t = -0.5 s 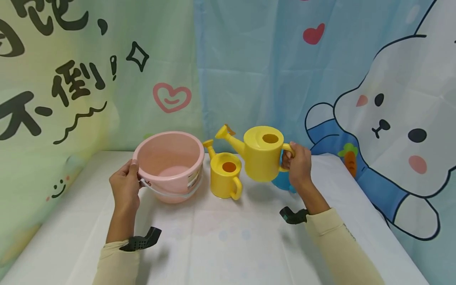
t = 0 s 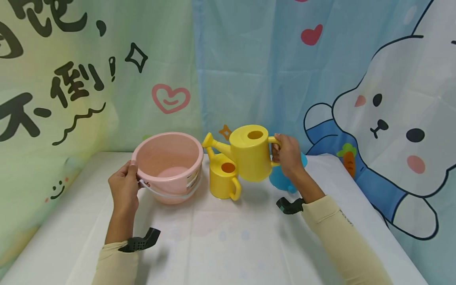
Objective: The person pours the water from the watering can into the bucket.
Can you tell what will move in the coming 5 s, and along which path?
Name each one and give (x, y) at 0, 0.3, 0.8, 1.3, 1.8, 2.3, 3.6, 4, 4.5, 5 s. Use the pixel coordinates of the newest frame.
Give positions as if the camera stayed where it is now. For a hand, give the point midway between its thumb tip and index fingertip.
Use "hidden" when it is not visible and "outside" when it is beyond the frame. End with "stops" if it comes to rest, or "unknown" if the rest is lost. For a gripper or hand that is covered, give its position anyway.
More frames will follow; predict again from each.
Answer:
yellow watering can: (252, 153) (247, 151) (241, 149) (236, 147) (235, 148) (233, 147) (231, 144) (230, 142) stops
right hand: (282, 142) (276, 138) (268, 135) (259, 130) (256, 130) (254, 128) (249, 123) (246, 120) (244, 118) (241, 118)

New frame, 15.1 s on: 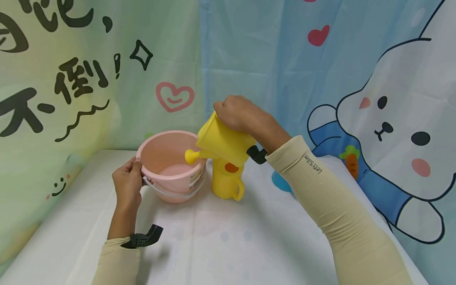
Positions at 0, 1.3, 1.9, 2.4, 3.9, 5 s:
yellow watering can: (225, 139) (224, 139) (225, 141) (227, 143) (234, 150) (249, 135)
right hand: (229, 113) (228, 114) (230, 115) (235, 118) (257, 132) (272, 138)

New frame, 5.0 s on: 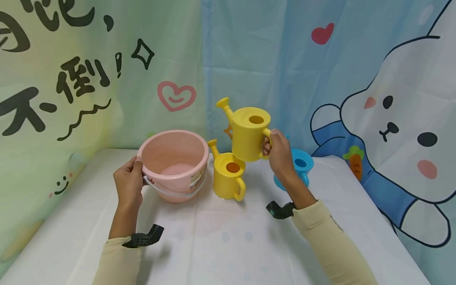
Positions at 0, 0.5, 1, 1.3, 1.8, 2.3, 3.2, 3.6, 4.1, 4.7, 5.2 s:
yellow watering can: (250, 135) (260, 138) (263, 151) (262, 158) (262, 166) (262, 169) (267, 174) stops
right hand: (274, 138) (280, 144) (282, 153) (281, 159) (279, 164) (279, 165) (285, 180) (284, 182) (292, 183) (317, 183) (313, 180)

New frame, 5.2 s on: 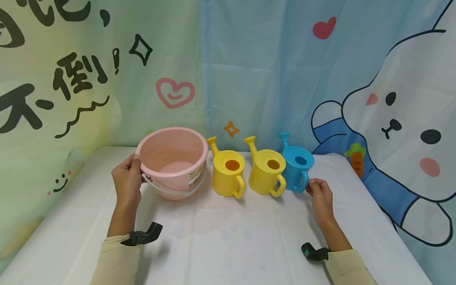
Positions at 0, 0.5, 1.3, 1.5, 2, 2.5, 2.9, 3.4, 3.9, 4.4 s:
blue watering can: (296, 167) (296, 167) (296, 168) (299, 167) (304, 158) (307, 151) (308, 146) (305, 136) (292, 135) (276, 142)
right hand: (314, 177) (306, 176) (308, 176) (311, 174) (320, 167) (324, 160) (329, 155) (331, 145) (321, 139) (305, 139)

